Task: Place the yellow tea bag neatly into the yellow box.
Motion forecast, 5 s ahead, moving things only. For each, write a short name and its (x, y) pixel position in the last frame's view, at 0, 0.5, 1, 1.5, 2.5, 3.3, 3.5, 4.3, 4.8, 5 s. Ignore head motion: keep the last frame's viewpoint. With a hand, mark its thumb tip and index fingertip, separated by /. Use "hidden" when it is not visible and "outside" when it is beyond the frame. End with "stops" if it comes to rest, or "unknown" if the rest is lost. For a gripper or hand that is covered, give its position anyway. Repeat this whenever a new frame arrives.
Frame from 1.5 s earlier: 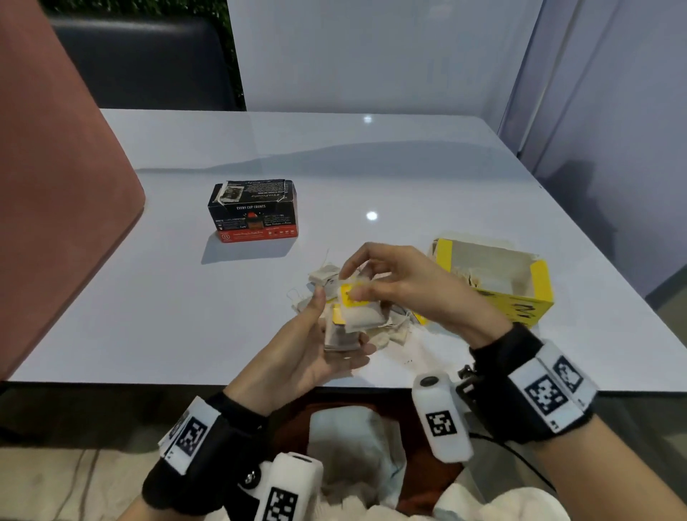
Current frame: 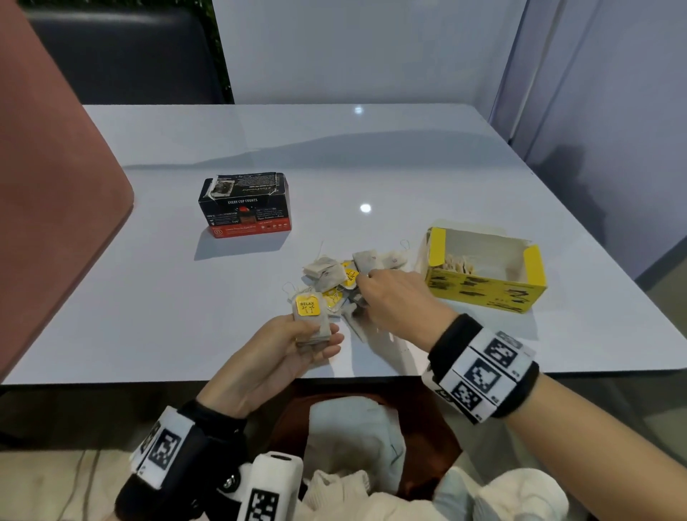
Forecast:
stack of yellow-tagged tea bags: (311, 318) (331, 327) (331, 337) (324, 330) (494, 214) (442, 249) stops
tea bag with yellow tag: hidden (345, 296) (330, 314) (324, 314) hidden hidden hidden hidden hidden hidden
left hand: (323, 322)/(337, 323) (303, 275)/(362, 309) (336, 323)/(359, 320) (314, 283)/(357, 301) (454, 252)/(446, 218) (415, 245)/(431, 225) (412, 247)/(424, 220) (310, 272)/(319, 275) (332, 319)/(360, 256) (327, 339)/(350, 272)
right hand: (373, 290)/(366, 290) (350, 284)/(336, 280) (328, 296)/(320, 275) (327, 308)/(325, 308) (513, 222)/(483, 211) (445, 249)/(419, 247) (459, 237)/(447, 226) (420, 244)/(413, 249) (371, 327)/(366, 266) (378, 322)/(362, 281)

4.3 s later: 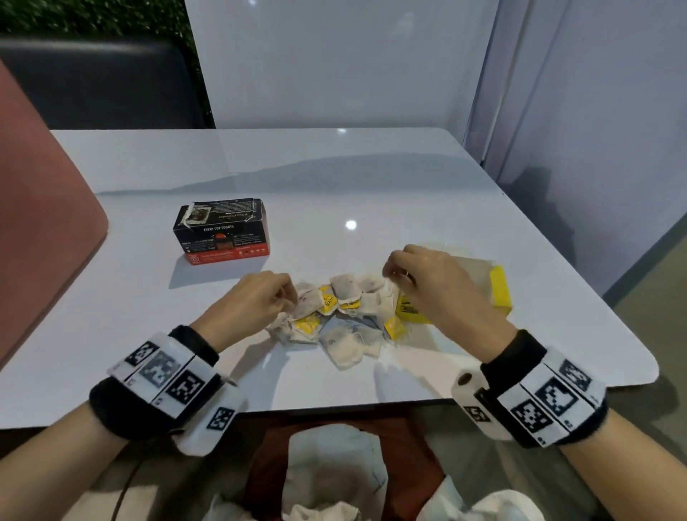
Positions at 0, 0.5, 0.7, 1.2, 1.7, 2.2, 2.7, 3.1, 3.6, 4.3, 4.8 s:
stack of yellow-tagged tea bags: hidden hidden hidden hidden hidden (296, 343) (310, 351) (320, 361) (324, 351) (311, 367) (321, 380)
tea bag with yellow tag: hidden hidden hidden hidden hidden (349, 368) (366, 349) (337, 344) (325, 345) hidden hidden
tea bag with yellow tag: hidden hidden hidden hidden hidden hidden hidden hidden hidden (394, 328) (322, 359)
left hand: (286, 300)/(295, 303) (309, 347)/(337, 281) (304, 368)/(327, 298) (311, 376)/(351, 363) (320, 392)/(333, 392) (307, 350)/(321, 343) (322, 364)/(331, 350) (339, 374)/(353, 351) (322, 358)/(342, 349) (307, 379)/(329, 370) (328, 378)/(347, 372)
right hand: (393, 270)/(386, 275) (349, 353)/(343, 291) (356, 348)/(340, 306) (389, 348)/(381, 325) (368, 365)/(365, 352) (380, 405)/(370, 379) (370, 343)/(359, 337) (335, 361)/(335, 319) (331, 334)/(335, 307) (405, 322)/(405, 332) (341, 353)/(317, 344)

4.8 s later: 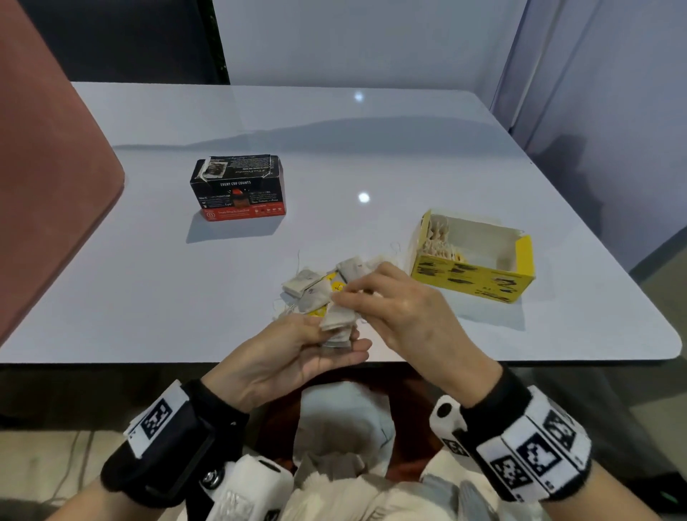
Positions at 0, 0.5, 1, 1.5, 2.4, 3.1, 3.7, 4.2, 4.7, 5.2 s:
stack of yellow-tagged tea bags: (337, 333) (333, 331) (259, 324) (258, 316) (313, 306) (319, 305) (468, 218) (464, 243) (462, 242) (449, 242)
left hand: (343, 331)/(363, 327) (333, 303)/(367, 304) (264, 331)/(284, 332) (262, 331)/(285, 323) (309, 327)/(339, 297) (321, 312)/(343, 306) (429, 252)/(416, 192) (424, 235)/(436, 217) (411, 238)/(426, 218) (413, 243)/(428, 222)
right hand: (358, 307)/(334, 297) (351, 329)/(333, 320) (308, 263)/(301, 252) (311, 238)/(302, 237) (316, 288)/(326, 268) (336, 287)/(317, 289) (474, 232)/(458, 216) (474, 240)/(454, 237) (494, 237)/(484, 219) (471, 248)/(442, 227)

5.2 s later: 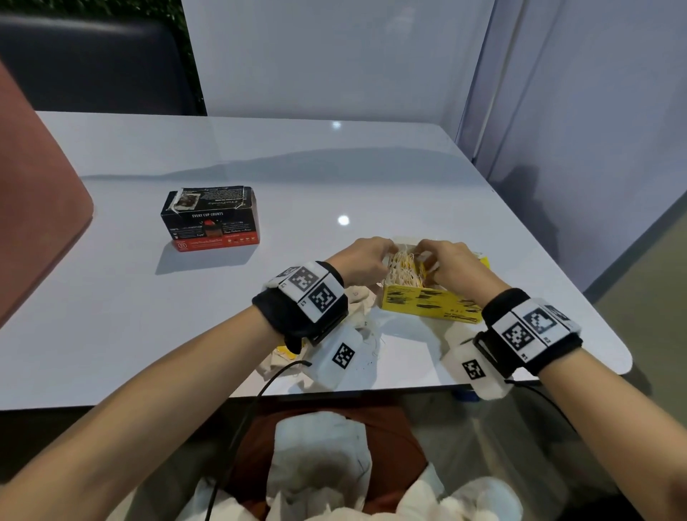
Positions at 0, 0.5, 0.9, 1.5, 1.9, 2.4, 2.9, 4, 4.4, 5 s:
stack of yellow-tagged tea bags: hidden hidden hidden (261, 348) (270, 331) (244, 318) (260, 333) (261, 329) (265, 318) (263, 314)
tea bag with yellow tag: hidden hidden hidden hidden (293, 323) (316, 308) (273, 311) hidden hidden hidden
tea bag with yellow tag: hidden hidden hidden hidden hidden hidden hidden (298, 299) (266, 299) (262, 303)
left hand: (382, 271)/(396, 250) (381, 274)/(398, 251) (308, 286)/(323, 280) (273, 359)/(248, 341) (267, 340)/(262, 329) (253, 327)/(261, 296) (258, 279)/(294, 293) (274, 286)/(311, 297) (248, 264)/(297, 276) (247, 274)/(280, 277)
right hand: (438, 274)/(411, 254) (439, 274)/(434, 277) (412, 271)/(412, 274) (290, 349)/(284, 331) (300, 325)/(299, 321) (330, 302)/(325, 293) (285, 305)/(278, 300) (300, 303)/(302, 282) (273, 305)/(282, 289) (274, 311)/(264, 303)

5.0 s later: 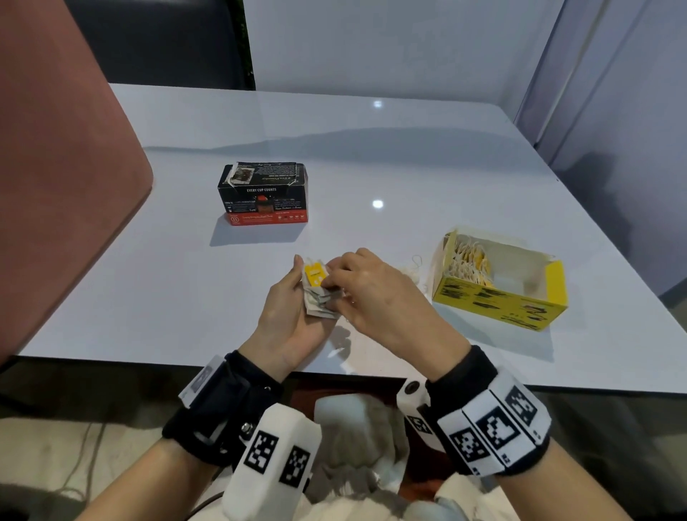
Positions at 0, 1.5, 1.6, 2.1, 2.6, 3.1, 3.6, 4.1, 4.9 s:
stack of yellow-tagged tea bags: (319, 293) (290, 312) (300, 309) (325, 315) (334, 324) (336, 309) (334, 306) (416, 284) (506, 277)
tea bag with yellow tag: hidden (372, 309) (370, 309) (332, 305) (328, 308) (335, 296) hidden hidden hidden
left hand: (304, 252)/(338, 258) (291, 286)/(318, 296) (299, 281)/(327, 291) (334, 290)/(352, 283) (356, 305)/(360, 301) (323, 277)/(363, 283) (351, 300)/(369, 294) (416, 295)/(387, 203) (452, 286)/(460, 245)
right hand: (330, 292)/(319, 283) (370, 284)/(390, 282) (372, 288)/(386, 293) (312, 294)/(332, 297) (327, 302)/(328, 300) (343, 299)/(335, 297) (360, 302)/(334, 303) (413, 296)/(395, 278) (507, 286)/(484, 278)

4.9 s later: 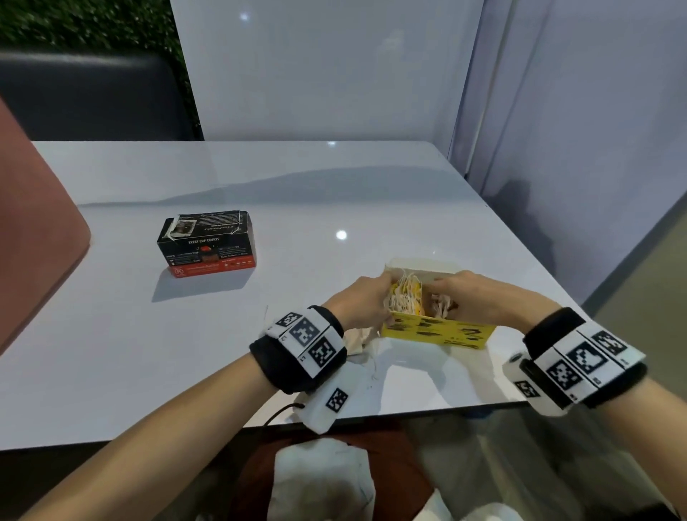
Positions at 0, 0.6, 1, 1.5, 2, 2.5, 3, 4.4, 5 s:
stack of yellow-tagged tea bags: hidden hidden (282, 336) (286, 329) (273, 304) (283, 333) (291, 342) (265, 342) (259, 345)
tea bag with yellow tag: hidden hidden (338, 343) (334, 342) (339, 305) (305, 326) (291, 336) hidden hidden
left hand: (394, 318)/(399, 277) (386, 311)/(381, 249) (258, 319)/(265, 311) (275, 328)/(277, 319) (273, 285)/(279, 295) (293, 346)/(309, 324) (286, 344)/(311, 335) (274, 362)/(297, 349) (262, 340)/(280, 333)
right hand: (444, 311)/(424, 306) (443, 311)/(423, 303) (353, 318)/(347, 307) (351, 332)/(342, 316) (340, 308)/(342, 306) (306, 331)/(316, 299) (296, 351)/(301, 306) (283, 343)/(281, 347) (319, 319)/(309, 310)

